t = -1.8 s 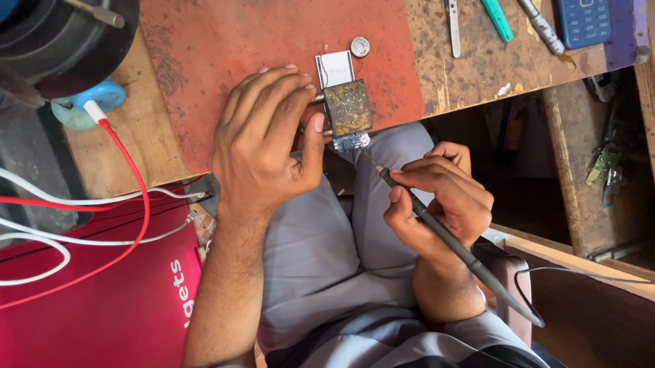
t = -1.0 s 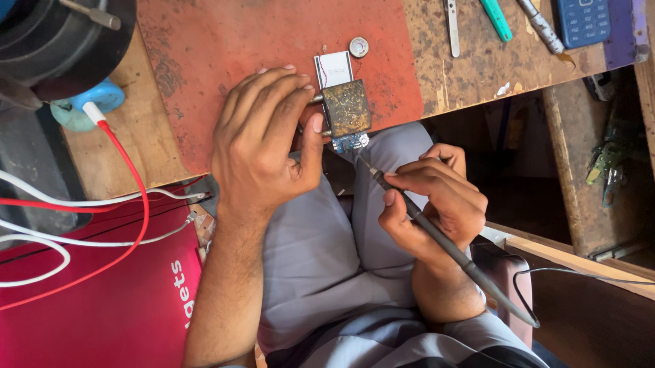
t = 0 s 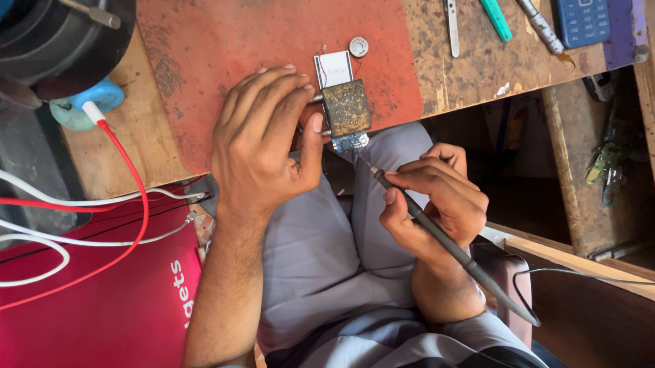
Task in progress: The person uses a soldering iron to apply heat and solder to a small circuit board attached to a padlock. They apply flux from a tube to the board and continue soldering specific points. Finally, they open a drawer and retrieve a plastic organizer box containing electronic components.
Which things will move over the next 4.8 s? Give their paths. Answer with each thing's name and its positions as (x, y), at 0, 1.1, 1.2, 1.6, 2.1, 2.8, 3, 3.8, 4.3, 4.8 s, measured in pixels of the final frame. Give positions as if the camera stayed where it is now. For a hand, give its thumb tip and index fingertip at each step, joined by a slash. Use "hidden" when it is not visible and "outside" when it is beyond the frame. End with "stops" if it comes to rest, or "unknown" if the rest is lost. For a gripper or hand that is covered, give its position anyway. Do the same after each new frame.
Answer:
dark gray soldering iron: (435, 230) (644, 175) (643, 177) (643, 173) (501, 207) (434, 215) (434, 215) (434, 218) stops
left hand: (312, 113)/(306, 89) (320, 88)/(316, 68) (322, 87)/(318, 67) (327, 90)/(322, 68) (318, 103)/(313, 79) (294, 116)/(285, 94) (293, 116)/(285, 94) (294, 122)/(286, 102) stops
right hand: (389, 185)/(395, 177) outside outside outside (475, 164)/(481, 144) (385, 172)/(387, 164) (386, 173)/(388, 163) (385, 176)/(388, 168) stops

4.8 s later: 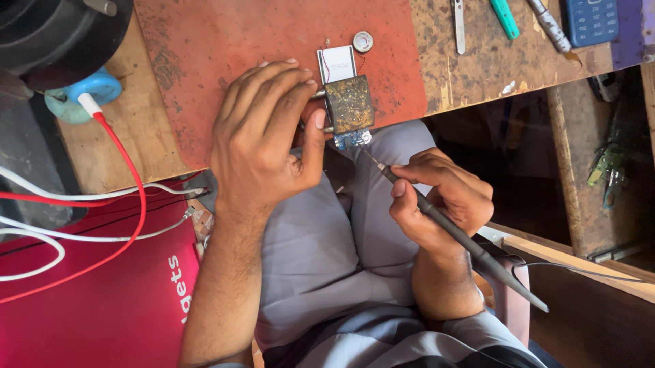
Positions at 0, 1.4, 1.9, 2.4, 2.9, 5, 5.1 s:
dark gray soldering iron: (447, 224) (443, 225) (443, 227) (444, 227) (444, 227) (643, 13) outside
left hand: (316, 109)/(309, 86) (314, 110)/(308, 87) (315, 110)/(311, 87) (316, 110)/(312, 87) (318, 109)/(311, 86) (324, 99)/(319, 71) (321, 103)/(317, 73)
right hand: (399, 175)/(404, 166) (397, 178)/(401, 165) (397, 176)/(402, 165) (400, 178)/(404, 166) (400, 177)/(405, 167) outside outside

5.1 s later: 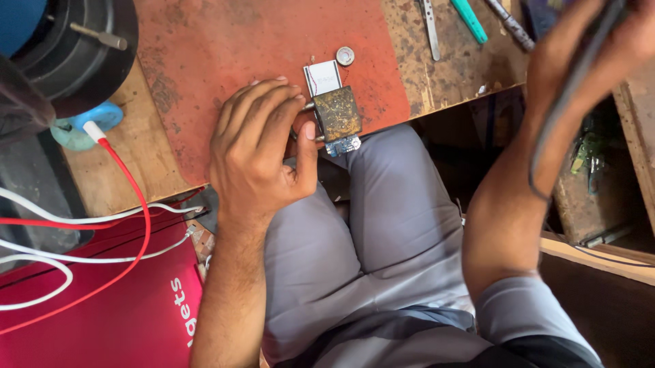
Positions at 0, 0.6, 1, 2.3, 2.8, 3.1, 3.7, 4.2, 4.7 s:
dark gray soldering iron: (602, 29) (506, 120) (486, 121) (477, 172) (487, 169) (484, 169) (482, 168) (476, 170) (476, 174)
blue flux tube with green end cap: hidden (441, 138) (430, 138) (423, 168) (427, 179) (423, 179) (424, 180) stops
left hand: (306, 122)/(299, 98) (301, 122)/(294, 100) (299, 122)/(292, 103) (399, 164)/(419, 156) (406, 176)/(421, 167) (406, 176)/(420, 168) (405, 176)/(420, 169) (403, 178)/(418, 172) (400, 178)/(418, 173)
right hand: outside (497, 90)/(503, 90) (472, 93)/(480, 95) (449, 151)/(471, 151) (453, 154)/(469, 148) (451, 153)/(466, 144) (452, 152)/(466, 140) (444, 155)/(458, 142) (442, 157)/(456, 151)

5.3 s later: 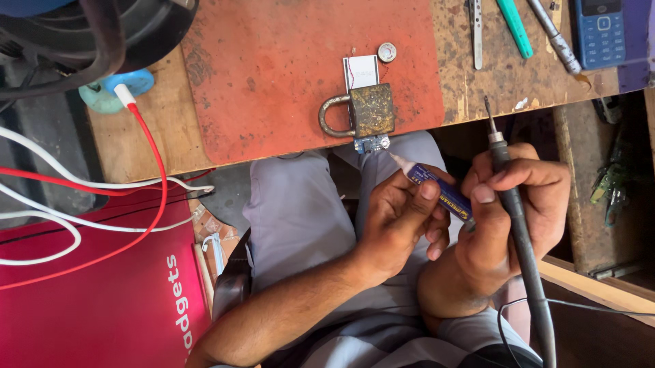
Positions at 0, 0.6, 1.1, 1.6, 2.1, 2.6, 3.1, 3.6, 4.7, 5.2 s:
dark gray soldering iron: (516, 213) (602, 206) outside (520, 208) (495, 211) (477, 213) (472, 212) stops
blue flux tube with green end cap: (437, 190) (492, 166) outside (553, 34) stops
left hand: (428, 187)/(448, 185) (461, 207)/(489, 170) (493, 231)/(496, 217) (398, 241)/(386, 238) (365, 244)/(360, 240) stops
right hand: (485, 183)/(502, 181) (560, 164)/(603, 170) outside (475, 168)/(489, 152) (444, 187)/(454, 185) (428, 188)/(436, 183) (422, 190)/(432, 182) (422, 192)/(431, 184) stops

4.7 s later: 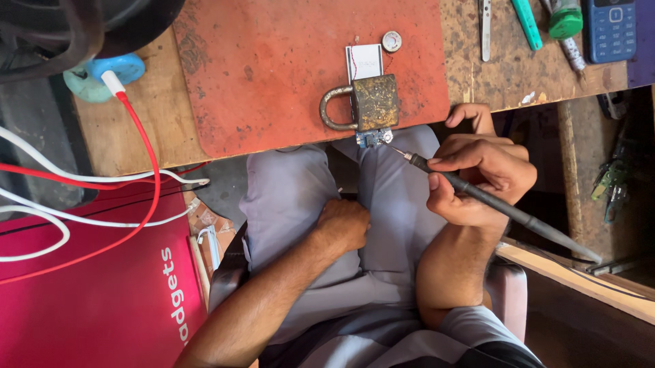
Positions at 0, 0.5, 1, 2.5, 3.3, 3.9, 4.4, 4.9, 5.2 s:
dark gray soldering iron: (485, 197) (484, 197) (486, 198) (487, 199) (528, 200) outside outside outside (556, 230)
left hand: (366, 230)/(357, 227) (366, 231)/(356, 227) (365, 231)/(357, 230) (366, 229)/(355, 228) (365, 225)/(357, 223) (370, 217)/(358, 212) (371, 217)/(359, 211) (370, 214)/(358, 210) (367, 214)/(355, 211)
right hand: (432, 171)/(442, 163) (432, 171)/(440, 164) (434, 172)/(442, 164) (435, 173)/(444, 164) (493, 172)/(500, 164) outside outside outside (497, 186)/(505, 168)

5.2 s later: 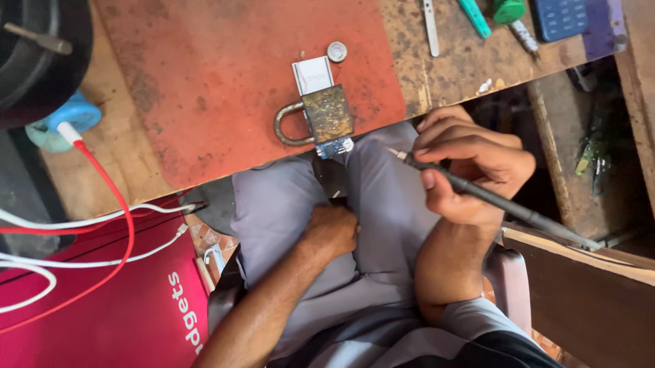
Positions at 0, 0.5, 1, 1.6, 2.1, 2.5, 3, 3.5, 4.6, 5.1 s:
dark gray soldering iron: (485, 194) (435, 176) (434, 176) (434, 179) stops
right hand: (425, 169)/(428, 152) (368, 161)/(374, 146) stops

